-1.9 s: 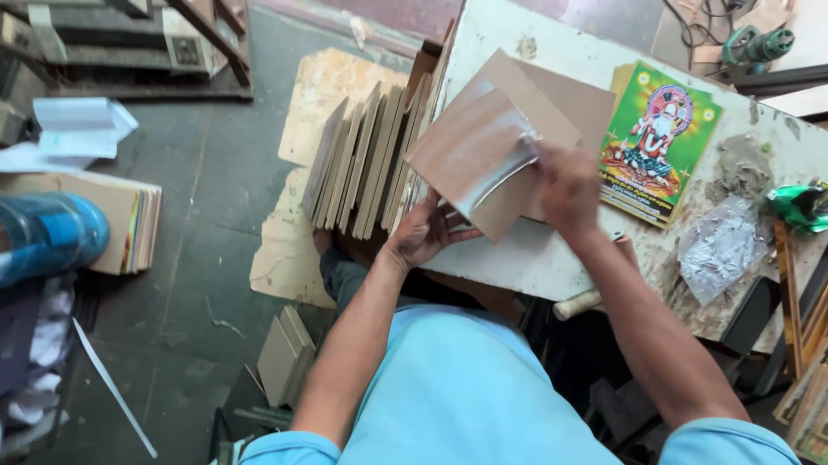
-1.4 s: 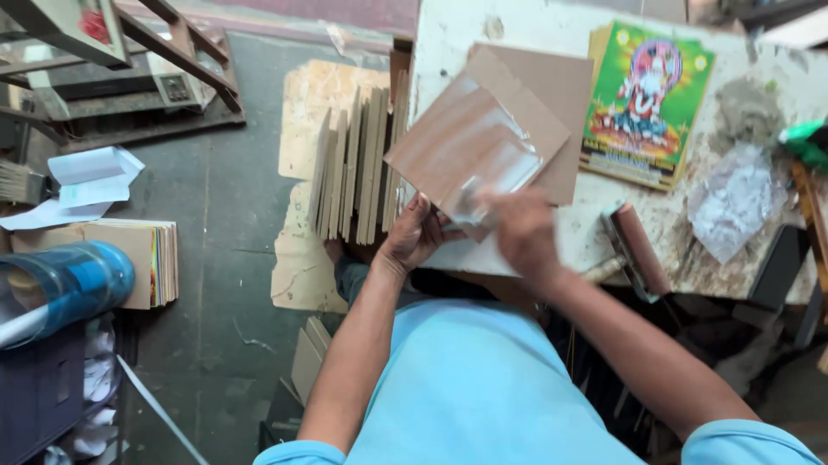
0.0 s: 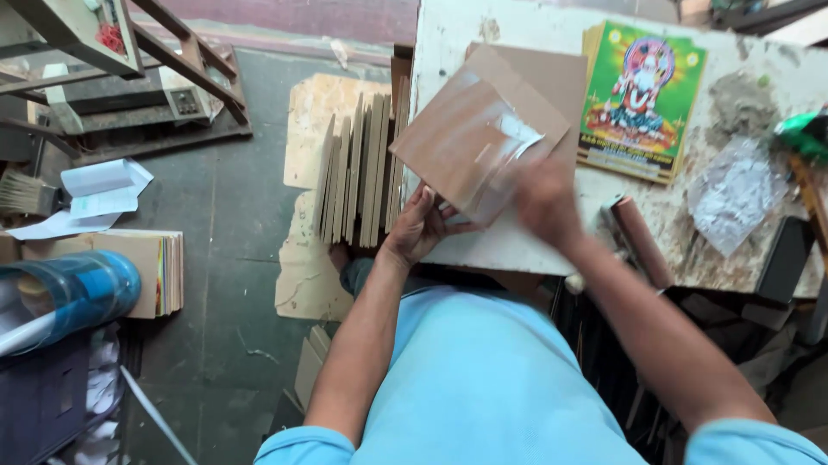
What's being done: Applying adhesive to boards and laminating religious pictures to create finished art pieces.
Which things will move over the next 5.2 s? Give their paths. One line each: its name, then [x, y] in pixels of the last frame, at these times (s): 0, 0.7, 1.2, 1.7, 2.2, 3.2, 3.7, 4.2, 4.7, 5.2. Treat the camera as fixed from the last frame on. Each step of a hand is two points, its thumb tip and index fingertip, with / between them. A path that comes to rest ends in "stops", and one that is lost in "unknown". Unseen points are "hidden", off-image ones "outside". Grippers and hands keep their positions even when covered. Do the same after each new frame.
brown backing board: [481, 137] [481, 132] [466, 161] [495, 150] [492, 156] [504, 147] [496, 135] [492, 143] [487, 143] [494, 139]
flat metal glue scraper: [508, 178] [479, 217] [563, 157] [490, 213] [489, 132] [429, 190] [441, 167] [438, 228] [458, 238] [498, 226]
left hand: [425, 192]/[443, 167] [427, 189]/[435, 162] [407, 183]/[441, 165] [433, 184]/[471, 175] [408, 194]/[457, 174] [428, 195]/[465, 182] [417, 187]/[458, 185] [414, 182]/[463, 182] [413, 194]/[448, 194] [427, 186]/[468, 175]
right hand: [515, 200]/[497, 186] [521, 222]/[505, 203] [584, 153]/[575, 141] [508, 211]/[490, 198] [493, 129]/[488, 118] [437, 196]/[417, 178] [465, 176]/[448, 159] [458, 220]/[434, 205] [480, 222]/[468, 207] [524, 212]/[505, 196]

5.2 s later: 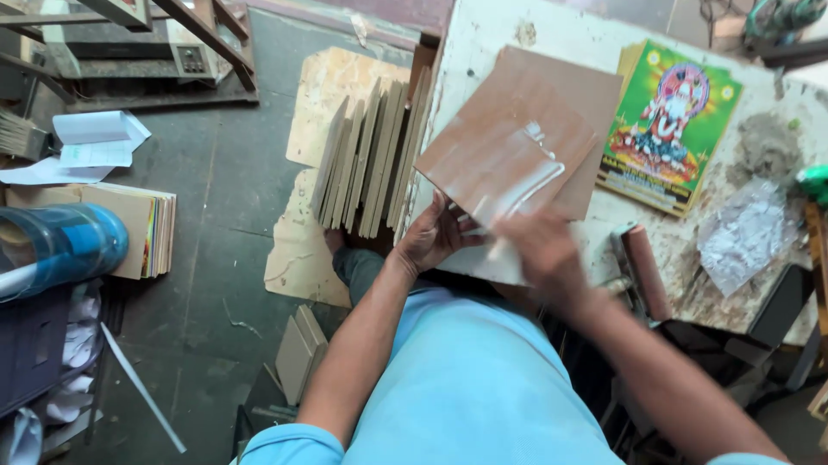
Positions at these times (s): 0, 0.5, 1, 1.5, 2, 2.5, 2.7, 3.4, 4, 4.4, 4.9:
brown backing board: [507, 154] [505, 157] [506, 148] [505, 159] [494, 150] [487, 152] [483, 159] [488, 157] [490, 158] [489, 158] [485, 146]
flat metal glue scraper: [501, 242] [568, 189] [545, 226] [520, 241] [606, 207] [626, 170] [594, 125] [466, 209] [441, 221] [466, 173] [487, 171]
left hand: [435, 192]/[476, 186] [437, 199]/[473, 187] [445, 197]/[471, 187] [428, 188]/[464, 184] [424, 190]/[458, 185] [424, 198]/[456, 193] [413, 198]/[456, 192] [416, 201]/[460, 199] [416, 197]/[458, 198] [413, 193]/[459, 190] [416, 191]/[459, 191]
right hand: [528, 232]/[512, 213] [564, 193]/[552, 172] [560, 239]/[548, 222] [505, 252]/[507, 234] [628, 223]/[616, 205] [636, 175]/[637, 155] [606, 122]/[605, 107] [487, 190]/[474, 179] [474, 223]/[451, 194] [495, 176]/[482, 164] [510, 179]/[498, 159]

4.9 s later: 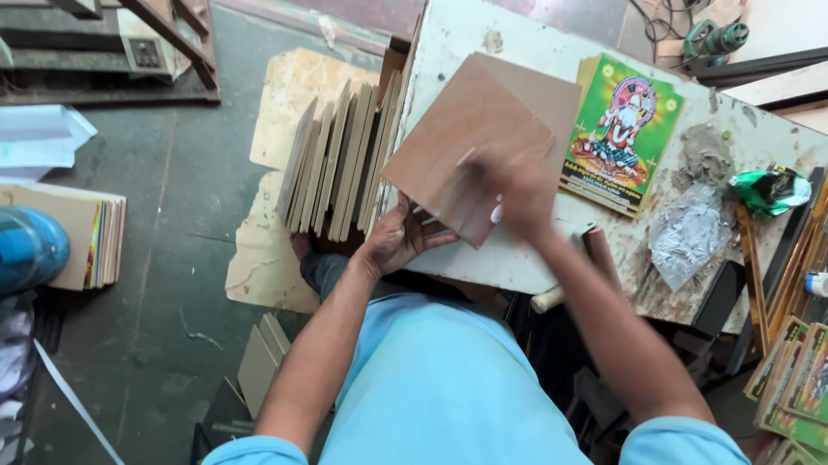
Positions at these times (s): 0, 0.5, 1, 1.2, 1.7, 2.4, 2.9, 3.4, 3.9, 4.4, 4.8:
flat metal glue scraper: [471, 177] [503, 161] [532, 130] [504, 139] [532, 135] [493, 218] [553, 164] [435, 216] [474, 175] [537, 150] [490, 267]
right hand: [493, 185]/[482, 166] [516, 174]/[507, 152] [537, 134]/[538, 128] [509, 151]/[509, 149] [542, 142]/[535, 126] [497, 237]/[491, 214] [558, 174]/[558, 154] [467, 220]/[447, 201] [486, 190]/[480, 169] [547, 161]/[538, 144] [515, 275]/[504, 258]

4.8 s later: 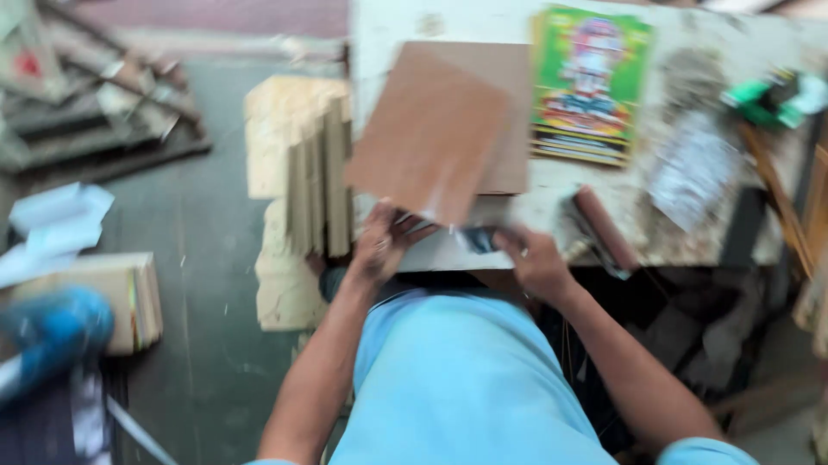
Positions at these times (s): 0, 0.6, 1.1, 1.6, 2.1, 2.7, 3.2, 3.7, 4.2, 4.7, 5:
brown backing board: [428, 137] [445, 127] [448, 127] [447, 118] [458, 112] [458, 112] hidden hidden hidden hidden hidden
flat metal glue scraper: [479, 239] [671, 184] [641, 190] stops
green religious picture: [590, 81] [590, 81] [572, 88] [616, 66] [666, 46] [463, 90] [447, 100] [451, 105] stops
left hand: [384, 200]/[404, 192] [414, 202]/[416, 199] [427, 202]/[430, 207] [427, 194]/[430, 205] [425, 188]/[429, 195] [392, 158]/[388, 155] [386, 163]/[380, 166] stops
right hand: [506, 240]/[488, 226] [652, 196]/[671, 180] [583, 152]/[619, 150] [631, 140]/[629, 142] [692, 139]/[687, 129] [512, 175]/[508, 166] [498, 174]/[506, 172] [497, 176]/[504, 178] stops

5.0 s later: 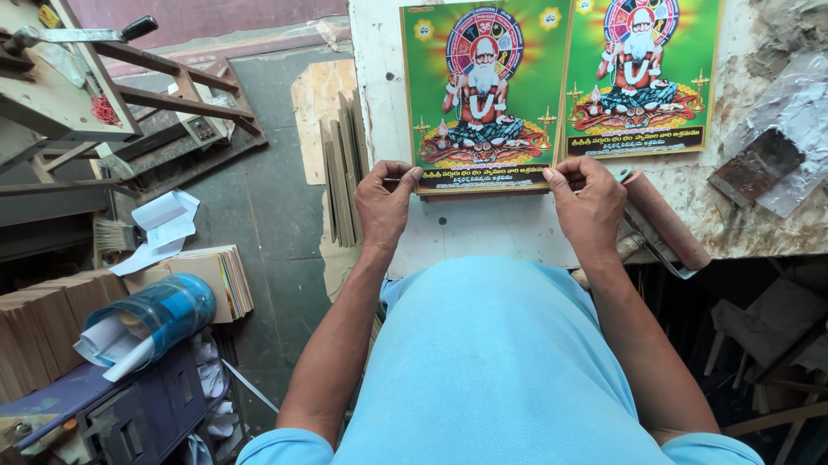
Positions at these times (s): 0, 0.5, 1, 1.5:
green religious picture: [484, 98] [482, 102] [481, 101] [481, 119]

